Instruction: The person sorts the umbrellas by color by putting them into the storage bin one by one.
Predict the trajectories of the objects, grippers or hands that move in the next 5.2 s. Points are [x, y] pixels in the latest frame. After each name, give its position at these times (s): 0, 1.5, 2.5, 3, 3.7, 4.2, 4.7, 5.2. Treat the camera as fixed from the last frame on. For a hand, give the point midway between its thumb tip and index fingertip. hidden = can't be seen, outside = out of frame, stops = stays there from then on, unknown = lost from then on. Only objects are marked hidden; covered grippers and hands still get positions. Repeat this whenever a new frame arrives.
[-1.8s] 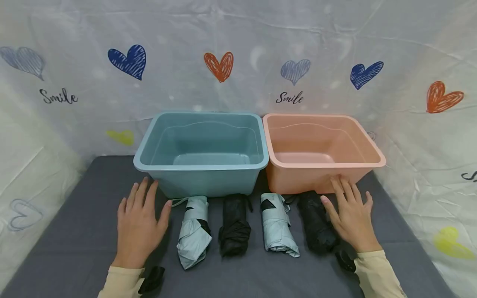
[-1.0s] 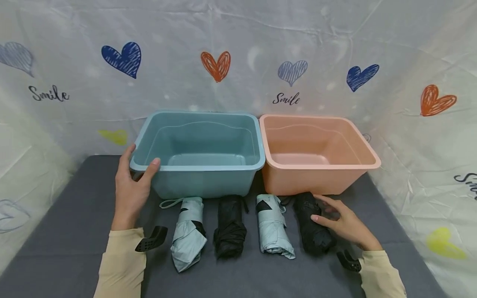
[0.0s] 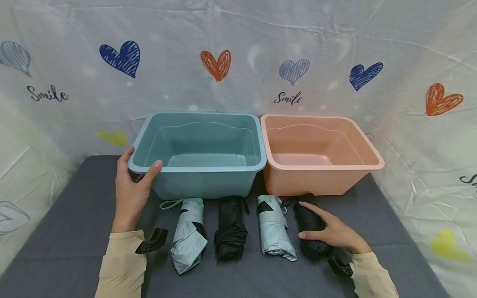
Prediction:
black folded umbrella: [311, 225] [314, 153] [282, 146] [281, 148] [279, 150] [276, 156] stops
right hand: [284, 214] [285, 146] [254, 139] [255, 144] [255, 147] [255, 150] [255, 141] [264, 146]

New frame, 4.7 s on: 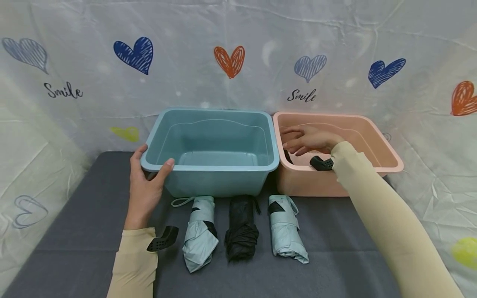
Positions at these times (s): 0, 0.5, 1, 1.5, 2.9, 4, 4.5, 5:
light blue folded umbrella: [286, 229] [286, 229] [286, 229] [286, 229] [279, 223] [306, 211] [326, 163] [316, 142]
right hand: [267, 140] [277, 146] [289, 177] [271, 210] [251, 216] [280, 206] [297, 157] [287, 134]

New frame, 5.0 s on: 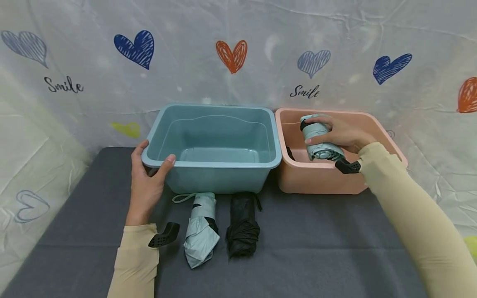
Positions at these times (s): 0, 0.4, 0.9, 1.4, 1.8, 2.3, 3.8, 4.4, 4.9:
light blue folded umbrella: [318, 139] [308, 140] [306, 141] [301, 145] [301, 146] [301, 146] [293, 150] stops
right hand: [289, 131] [281, 135] [280, 142] [278, 148] [279, 150] [280, 151] [283, 147] [275, 170] [266, 167]

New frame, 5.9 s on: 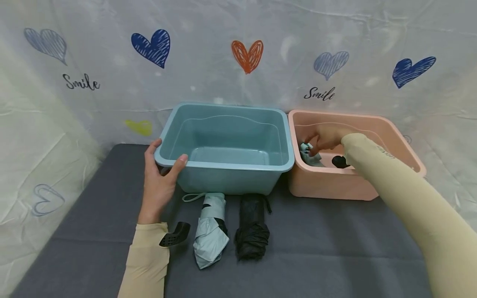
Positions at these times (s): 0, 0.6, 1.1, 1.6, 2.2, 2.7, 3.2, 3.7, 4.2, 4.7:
light blue folded umbrella: [309, 155] [309, 155] [311, 156] [309, 153] [311, 153] [324, 138] [312, 127] [233, 124] [194, 137] [190, 147]
right hand: [290, 150] [290, 160] [296, 162] [296, 167] [303, 165] [302, 144] [283, 119] [211, 112] [175, 125] [171, 134]

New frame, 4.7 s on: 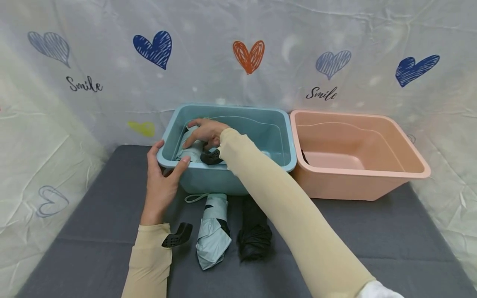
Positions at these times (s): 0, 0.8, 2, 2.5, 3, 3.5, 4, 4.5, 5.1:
right hand: [173, 135] [174, 132] [250, 196] [247, 204] [237, 212] [234, 212] [230, 222] [235, 215] [238, 215]

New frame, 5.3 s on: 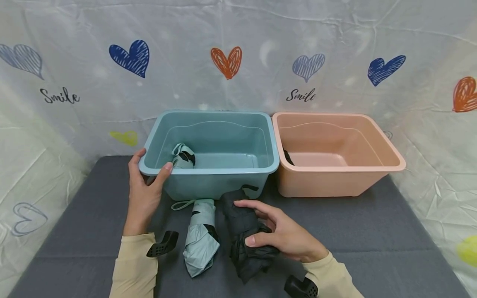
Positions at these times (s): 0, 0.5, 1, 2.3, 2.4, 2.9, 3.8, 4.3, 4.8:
black folded umbrella: [247, 233] [274, 212] [309, 145] [301, 147] [301, 148] [298, 155] stops
right hand: [227, 218] [257, 198] [289, 137] [279, 149] [279, 150] [279, 151] [279, 146] [286, 171] [252, 202]

